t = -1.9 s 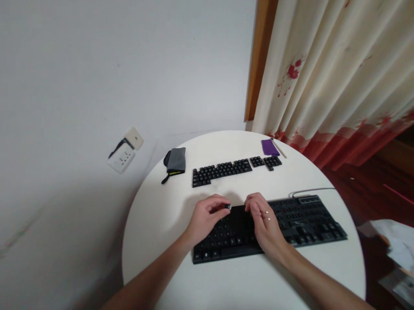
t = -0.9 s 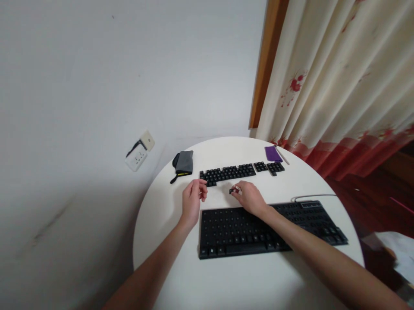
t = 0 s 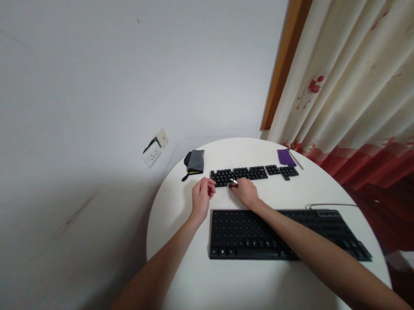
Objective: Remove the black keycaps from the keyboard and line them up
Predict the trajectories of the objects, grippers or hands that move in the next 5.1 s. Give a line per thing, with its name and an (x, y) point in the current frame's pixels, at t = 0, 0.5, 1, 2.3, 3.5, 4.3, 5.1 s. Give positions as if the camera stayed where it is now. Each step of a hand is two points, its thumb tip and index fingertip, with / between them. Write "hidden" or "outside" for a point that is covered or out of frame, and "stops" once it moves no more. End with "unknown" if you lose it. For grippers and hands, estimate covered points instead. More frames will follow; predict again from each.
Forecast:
wire keycap puller: (234, 182) (233, 181) (245, 176) (251, 238) (261, 213) (262, 213) (260, 208)
black keycap: hidden hidden hidden hidden (249, 212) (250, 213) (242, 204)
left hand: (207, 177)/(215, 185) (208, 177)/(215, 185) (207, 177)/(214, 185) (221, 185)/(225, 192) (247, 219)/(248, 207) (247, 215)/(248, 212) (241, 207)/(239, 202)
right hand: (234, 188)/(235, 189) (233, 186)/(233, 187) (239, 174)/(238, 183) (245, 237)/(250, 244) (256, 203)/(257, 214) (256, 206)/(258, 216) (261, 204)/(254, 210)

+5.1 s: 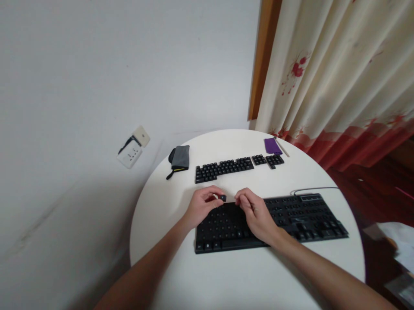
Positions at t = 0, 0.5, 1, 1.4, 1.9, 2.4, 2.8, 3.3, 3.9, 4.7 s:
wire keycap puller: (242, 201) (241, 209) (234, 179) (225, 179) (224, 174) (223, 173) (228, 172) (255, 210) (249, 224) (254, 221)
black keycap: (223, 198) (228, 206) (228, 182) (221, 181) (221, 178) stops
left hand: (223, 201)/(223, 196) (229, 213)/(227, 205) (198, 177)/(208, 187) (191, 174)/(204, 185) (189, 174)/(203, 185) (190, 174)/(203, 185) (187, 174)/(201, 184) (187, 174)/(199, 185) (190, 175)/(201, 186) (195, 176)/(205, 187)
right hand: (242, 197)/(236, 203) (232, 211)/(228, 208) (229, 183)/(231, 182) (224, 183)/(226, 184) (223, 181)/(226, 182) (223, 180)/(224, 181) (222, 174)/(225, 178) (248, 201)/(249, 214) (239, 222)/(241, 234) (246, 210)/(247, 224)

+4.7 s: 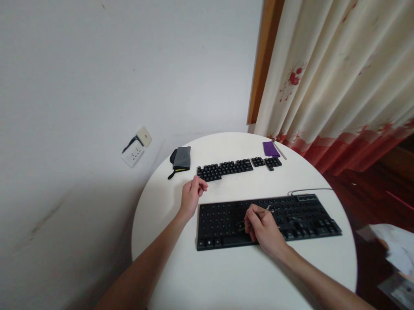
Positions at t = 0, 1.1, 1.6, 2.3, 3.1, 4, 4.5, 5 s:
wire keycap puller: (254, 219) (253, 218) (256, 214) (252, 220) (243, 184) (228, 174) (227, 173) (238, 171)
black keycap: (241, 228) (238, 215) (235, 205) (236, 213) (234, 186) (224, 178) stops
left hand: (198, 176)/(207, 187) (238, 221)/(238, 212) (235, 208)/(236, 205) (238, 219)/(235, 211) (203, 180)/(211, 187) stops
right hand: (247, 209)/(247, 222) (246, 213)/(243, 221) (251, 206)/(250, 216) (241, 221)/(238, 214) (236, 189)/(236, 186) (227, 181)/(228, 181) (227, 180)/(227, 180) (233, 170)/(233, 179)

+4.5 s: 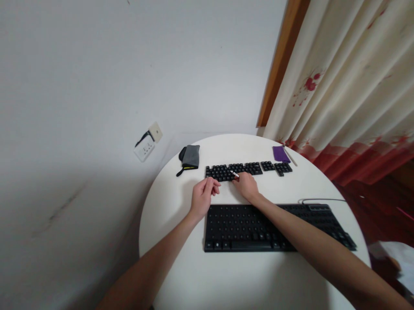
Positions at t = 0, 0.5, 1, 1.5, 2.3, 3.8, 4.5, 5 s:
wire keycap puller: (235, 175) (248, 174) (274, 224) (264, 228) (271, 225) (268, 226) (273, 226) (264, 213)
black keycap: hidden hidden hidden hidden (257, 233) (252, 220) (249, 213) (249, 209)
left hand: (213, 178)/(219, 187) (212, 178)/(219, 186) (218, 181)/(223, 190) (224, 184)/(227, 194) (225, 186)/(228, 195) (252, 223)/(255, 219) (249, 216)/(250, 213) (246, 213)/(245, 208)
right hand: (235, 181)/(235, 182) (244, 172)/(242, 182) (267, 214)/(267, 224) (257, 226)/(256, 235) (264, 215)/(264, 227) (265, 219)/(262, 227) (271, 213)/(268, 226) (255, 211)/(249, 208)

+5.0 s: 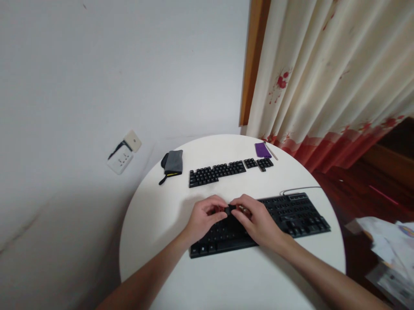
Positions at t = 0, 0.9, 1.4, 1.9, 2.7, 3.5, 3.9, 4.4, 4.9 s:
wire keycap puller: (245, 211) (226, 178) (226, 176) (224, 175) (252, 183) (264, 227) (258, 223) (260, 222) (249, 204)
black keycap: (230, 209) (223, 182) (222, 180) stops
black keycap: hidden hidden hidden hidden hidden hidden hidden (248, 231) (235, 205)
left hand: (228, 214)/(227, 209) (194, 184)/(201, 187) (193, 184)/(201, 188) (193, 184)/(201, 188) (194, 184)/(200, 188) (197, 185)/(203, 189) (200, 186)/(205, 191) (202, 188)/(207, 193) (219, 200)/(224, 195)
right hand: (236, 211)/(230, 209) (226, 185)/(228, 186) (225, 183)/(227, 184) (225, 181)/(226, 183) (256, 170)/(246, 177) (253, 217)/(255, 230) (250, 220)/(250, 230) (254, 212)/(255, 225) (248, 195)/(245, 203)

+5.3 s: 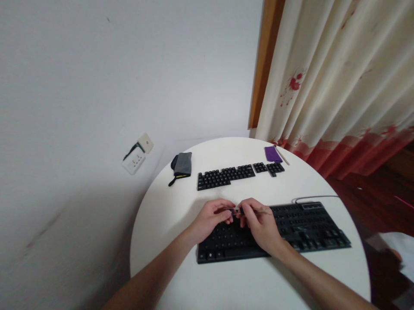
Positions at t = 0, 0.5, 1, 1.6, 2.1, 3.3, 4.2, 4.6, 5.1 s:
wire keycap puller: (247, 211) (249, 213) (251, 211) (252, 212) (248, 204) (236, 178) (282, 194) (287, 237) (280, 236)
black keycap: (234, 212) (236, 213) (233, 211) (232, 209) (236, 203) (232, 182) stops
left hand: (233, 214)/(235, 208) (237, 218)/(236, 212) (232, 211)/(235, 208) (233, 213)/(232, 209) (224, 202)/(226, 198) (207, 190)/(215, 197) stops
right hand: (243, 204)/(239, 215) (246, 206)/(241, 214) (250, 200)/(246, 209) (244, 210)/(239, 210) (239, 206)/(239, 205) (237, 185)/(238, 186) (287, 181)/(272, 189) (281, 223)/(281, 234) (270, 225)/(272, 239)

